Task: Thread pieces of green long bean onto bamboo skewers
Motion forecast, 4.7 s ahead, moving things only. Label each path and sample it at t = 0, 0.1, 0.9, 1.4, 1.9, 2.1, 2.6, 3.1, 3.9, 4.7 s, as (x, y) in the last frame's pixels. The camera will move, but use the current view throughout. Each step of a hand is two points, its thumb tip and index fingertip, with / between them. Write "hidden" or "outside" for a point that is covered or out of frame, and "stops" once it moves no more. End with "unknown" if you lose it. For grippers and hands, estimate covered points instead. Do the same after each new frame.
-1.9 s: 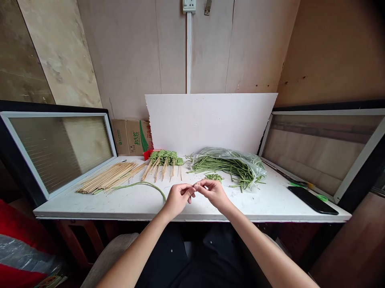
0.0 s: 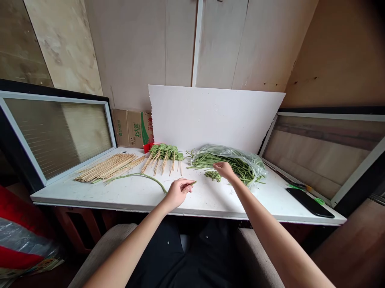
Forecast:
green long bean: (150, 178) (152, 177) (153, 181) (153, 181) (152, 180) (151, 179) (154, 180) (155, 183) (154, 185) (152, 181)
short green bean piece: hidden hidden hidden hidden hidden (208, 173) hidden hidden hidden (205, 189)
left hand: (194, 185)/(196, 182) (193, 185)/(195, 182) (195, 187)/(196, 187) (195, 188)/(196, 194) (198, 187)/(197, 193) (193, 181)/(193, 185) (194, 186)/(195, 183) (194, 189)/(193, 188) (192, 191)/(195, 195) (193, 184)/(192, 192)
right hand: (212, 165)/(212, 167) (208, 165)/(206, 167) (195, 187)/(195, 186) (195, 187)/(196, 188) (200, 185)/(199, 186) (207, 174)/(207, 175) (197, 191)/(198, 182) (197, 185)/(198, 184) (194, 190)/(194, 191) (210, 176)/(211, 178)

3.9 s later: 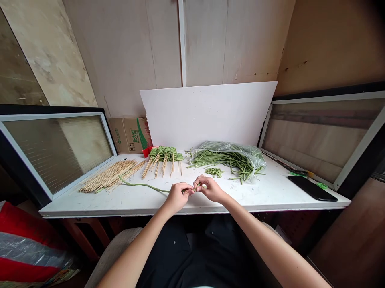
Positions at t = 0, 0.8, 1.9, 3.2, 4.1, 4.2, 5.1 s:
short green bean piece: hidden (210, 170) hidden (205, 184) stops
left hand: (192, 190)/(195, 193) (191, 183)/(192, 190) (192, 188)/(192, 181) (192, 185)/(192, 191) (187, 186)/(190, 179) (187, 186)/(188, 176) (193, 191)/(192, 192)
right hand: (194, 188)/(194, 189) (208, 173)/(209, 175) (195, 189)/(193, 182) (203, 174)/(203, 176) unknown

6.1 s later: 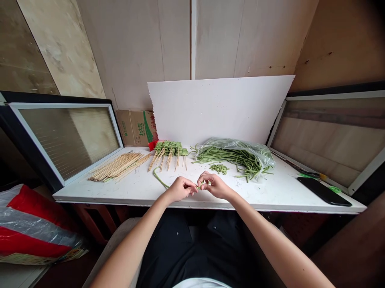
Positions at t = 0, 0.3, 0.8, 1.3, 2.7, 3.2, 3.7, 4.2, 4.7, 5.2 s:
green long bean: (163, 183) (156, 179) (158, 182) (159, 180) (167, 182) stops
left hand: (198, 189)/(197, 194) (188, 183)/(187, 189) (190, 186)/(193, 186) (191, 182)/(192, 174) (196, 185)/(196, 194) (197, 180)/(198, 183) (192, 180)/(196, 178) (196, 181)/(196, 172) (195, 181)/(197, 181) (193, 188)/(195, 194)
right hand: (198, 186)/(198, 188) (217, 169)/(217, 170) (212, 177)/(208, 177) (208, 180)/(202, 176) (198, 184)/(197, 187) (204, 175)/(204, 176) (207, 183)/(210, 183) (196, 183)/(194, 182) (197, 183)/(197, 181) (201, 185)/(196, 187)

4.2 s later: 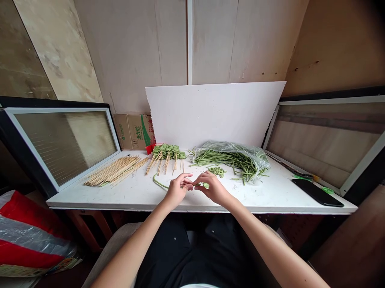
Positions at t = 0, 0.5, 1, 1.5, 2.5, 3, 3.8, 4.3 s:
left hand: (193, 184)/(193, 176) (192, 185)/(194, 184) (190, 192)/(193, 197) (192, 194)/(194, 200) (193, 185)/(195, 186) (191, 187)/(194, 189) (195, 190)/(194, 193) (193, 190)/(195, 191)
right hand: (193, 187)/(192, 185) (194, 186)/(194, 185) (199, 188)/(193, 191) (194, 192)/(194, 194) (196, 183)/(193, 184) (195, 185)/(194, 187) (211, 177)/(210, 176) (214, 178)/(207, 178)

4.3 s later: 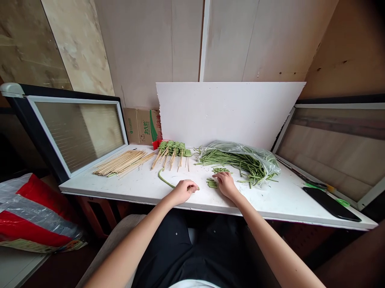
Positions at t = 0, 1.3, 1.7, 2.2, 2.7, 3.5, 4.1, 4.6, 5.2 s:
left hand: (198, 188)/(199, 190) (196, 189)/(197, 195) (199, 187)/(199, 193) (195, 185)/(195, 188) (198, 186)/(199, 184) (197, 185)/(197, 185) (197, 184)/(196, 190) (197, 182)/(196, 185) (195, 179)/(197, 177)
right hand: (219, 178)/(212, 177) (199, 185)/(199, 188) (202, 184)/(202, 186) (218, 172)/(214, 171) (218, 177)/(212, 175) (199, 185)/(198, 181) (199, 182)/(198, 185) (214, 172)/(211, 171) (209, 176)/(205, 173)

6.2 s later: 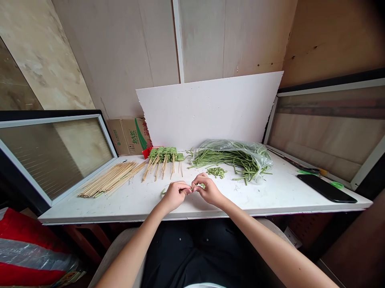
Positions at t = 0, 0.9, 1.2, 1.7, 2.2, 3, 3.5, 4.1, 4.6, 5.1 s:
green long bean: (164, 192) (162, 193) (162, 194) (162, 194) (162, 195) (183, 190) (181, 191) (181, 191) (184, 192) (188, 189)
left hand: (190, 189)/(192, 195) (190, 188)/(192, 189) (191, 189)/(192, 190) (191, 190)/(192, 191) (190, 189)/(190, 181) (190, 189)/(192, 192) (192, 188)/(192, 195) (193, 190)/(192, 191) (193, 192)/(195, 191) (193, 192)/(191, 179)
right hand: (192, 186)/(192, 189) (209, 178)/(207, 177) (213, 179)/(208, 176) (213, 181)/(205, 181) (196, 185)/(193, 183) (194, 187)/(191, 189) (194, 183)/(196, 186) (210, 175)/(207, 174) (212, 178)/(205, 177) (193, 192)/(191, 188)

